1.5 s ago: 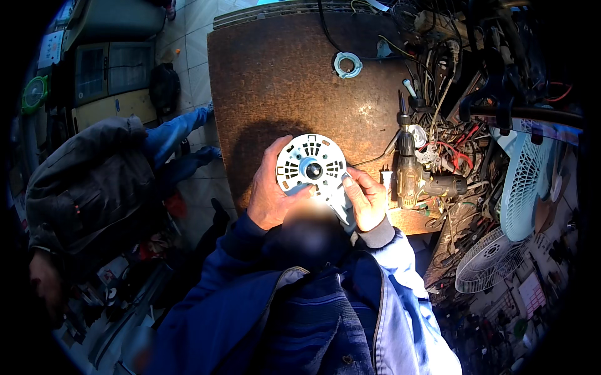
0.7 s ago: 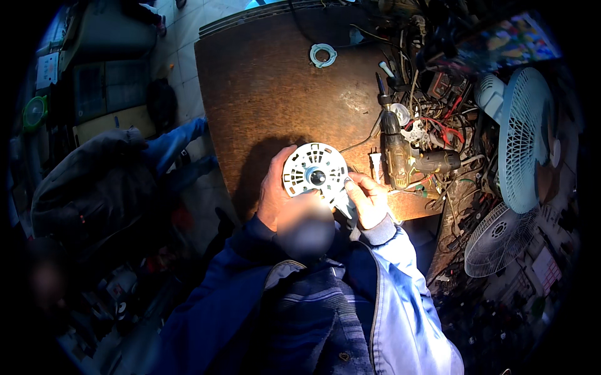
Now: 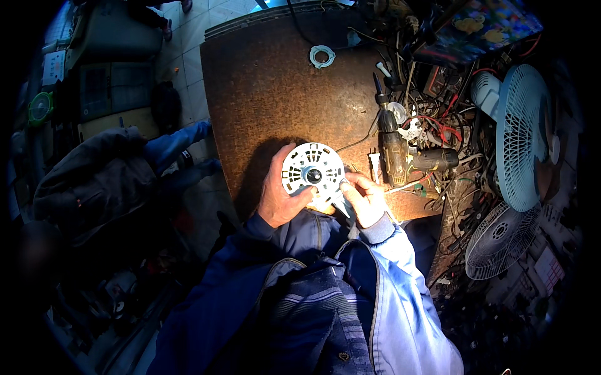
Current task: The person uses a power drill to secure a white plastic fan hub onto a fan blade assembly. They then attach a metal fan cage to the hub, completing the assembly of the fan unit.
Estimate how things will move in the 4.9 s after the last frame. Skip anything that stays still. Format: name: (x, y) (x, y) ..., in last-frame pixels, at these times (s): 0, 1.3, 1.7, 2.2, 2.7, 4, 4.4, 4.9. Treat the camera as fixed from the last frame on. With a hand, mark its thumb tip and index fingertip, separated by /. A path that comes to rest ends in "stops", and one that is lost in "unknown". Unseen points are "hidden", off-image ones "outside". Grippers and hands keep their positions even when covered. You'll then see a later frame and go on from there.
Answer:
yellow and black cordless drill: (393, 149) (393, 149) (393, 149) (393, 149) (393, 149) (411, 139) (424, 139) (421, 154)
right hand: (342, 187)/(339, 179) (348, 180)/(344, 171) (347, 180)/(343, 171) (346, 181)/(343, 171) (348, 179)/(344, 172) (396, 147)/(415, 144) (412, 147)/(431, 147) (391, 163)/(394, 158)

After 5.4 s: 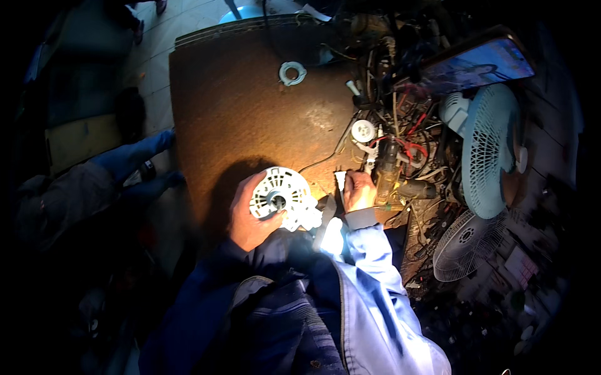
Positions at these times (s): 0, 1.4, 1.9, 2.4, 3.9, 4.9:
yellow and black cordless drill: (388, 171) (388, 171) (388, 171) (387, 175) (364, 261) (321, 286)
right hand: (349, 176)/(349, 172) (297, 215)/(297, 206) (398, 196)/(409, 168) (402, 195)/(407, 163) (387, 294)/(381, 269) (361, 302)/(357, 259)

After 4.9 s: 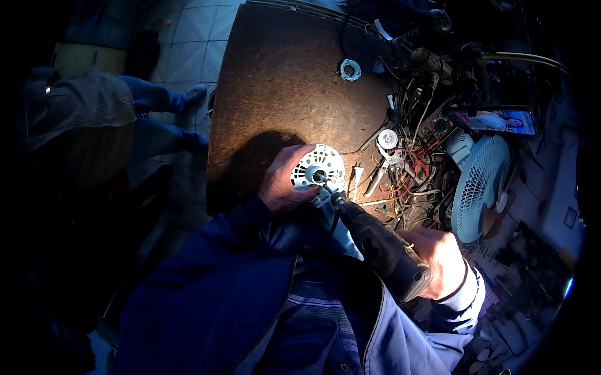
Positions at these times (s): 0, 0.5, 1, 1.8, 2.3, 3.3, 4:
white fan motor hub: (318, 171) (321, 170) (321, 170) (321, 170) (320, 171) (321, 172) (328, 178)
yellow and black cordless drill: (383, 249) (390, 243) (392, 242) (390, 241) (387, 243) (405, 254) (404, 193)
left hand: (318, 188)/(310, 146) (319, 188)/(314, 146) (320, 188)/(315, 146) (320, 188)/(315, 147) (319, 189)/(315, 146) (318, 191)/(316, 148) (324, 195)/(323, 147)
right hand: (391, 277)/(393, 238) (393, 272)/(399, 239) (392, 274)/(399, 242) (386, 272)/(401, 245) (392, 268)/(397, 235) (409, 272)/(418, 243) (383, 217)/(378, 211)

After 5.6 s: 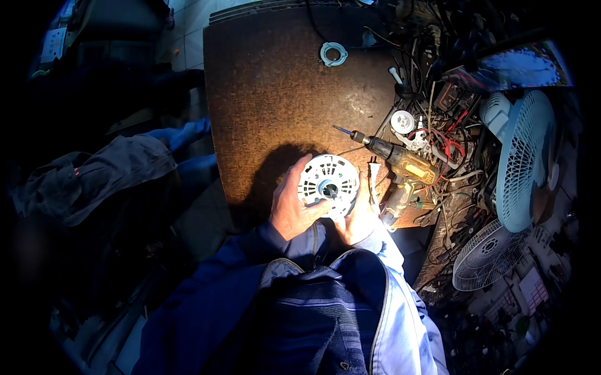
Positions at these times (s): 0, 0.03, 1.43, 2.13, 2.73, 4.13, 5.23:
light blue plastic ring: (333, 53) (333, 53) (333, 53) (361, 55) (370, 62) stops
right hand: (328, 216)/(366, 175) (328, 216)/(366, 175) (365, 121)/(367, 110) (363, 75)/(363, 66) (343, 70)/(343, 67) (324, 179)/(320, 172) (353, 92)/(354, 84)

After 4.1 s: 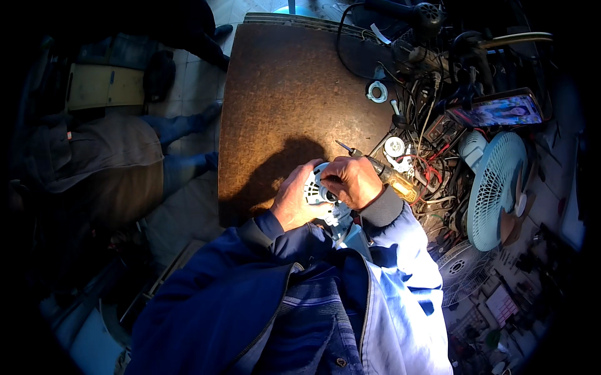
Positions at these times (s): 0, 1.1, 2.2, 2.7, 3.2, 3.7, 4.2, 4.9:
yellow and black cordless drill: (393, 179) (393, 179) (393, 179) (393, 179) (393, 179) (392, 181) (425, 202) (398, 244)
right hand: (326, 184)/(324, 177) (357, 115)/(358, 108) (343, 193)/(343, 188) (339, 193)/(341, 187) (388, 198)/(391, 200) (383, 198)/(388, 198) (413, 225)/(422, 210) (399, 282)/(404, 252)

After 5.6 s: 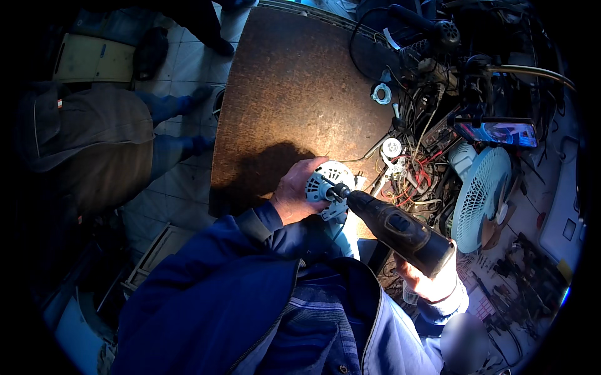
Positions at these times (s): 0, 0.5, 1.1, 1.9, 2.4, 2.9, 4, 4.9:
yellow and black cordless drill: (400, 232) (396, 230) (385, 230) (385, 230) (385, 229) (383, 227) (377, 237) (405, 202)
left hand: (331, 203)/(327, 158) (330, 202)/(327, 158) (328, 201)/(327, 157) (328, 202)/(326, 156) (326, 201)/(325, 156) (326, 201)/(326, 155) (325, 202)/(325, 156) (317, 204)/(315, 158)
right hand: (397, 268)/(396, 242) (395, 270)/(394, 241) (387, 263)/(380, 229) (388, 266)/(381, 232) (390, 266)/(382, 231) (384, 263)/(381, 226) (379, 260)/(381, 211) (395, 223)/(399, 201)

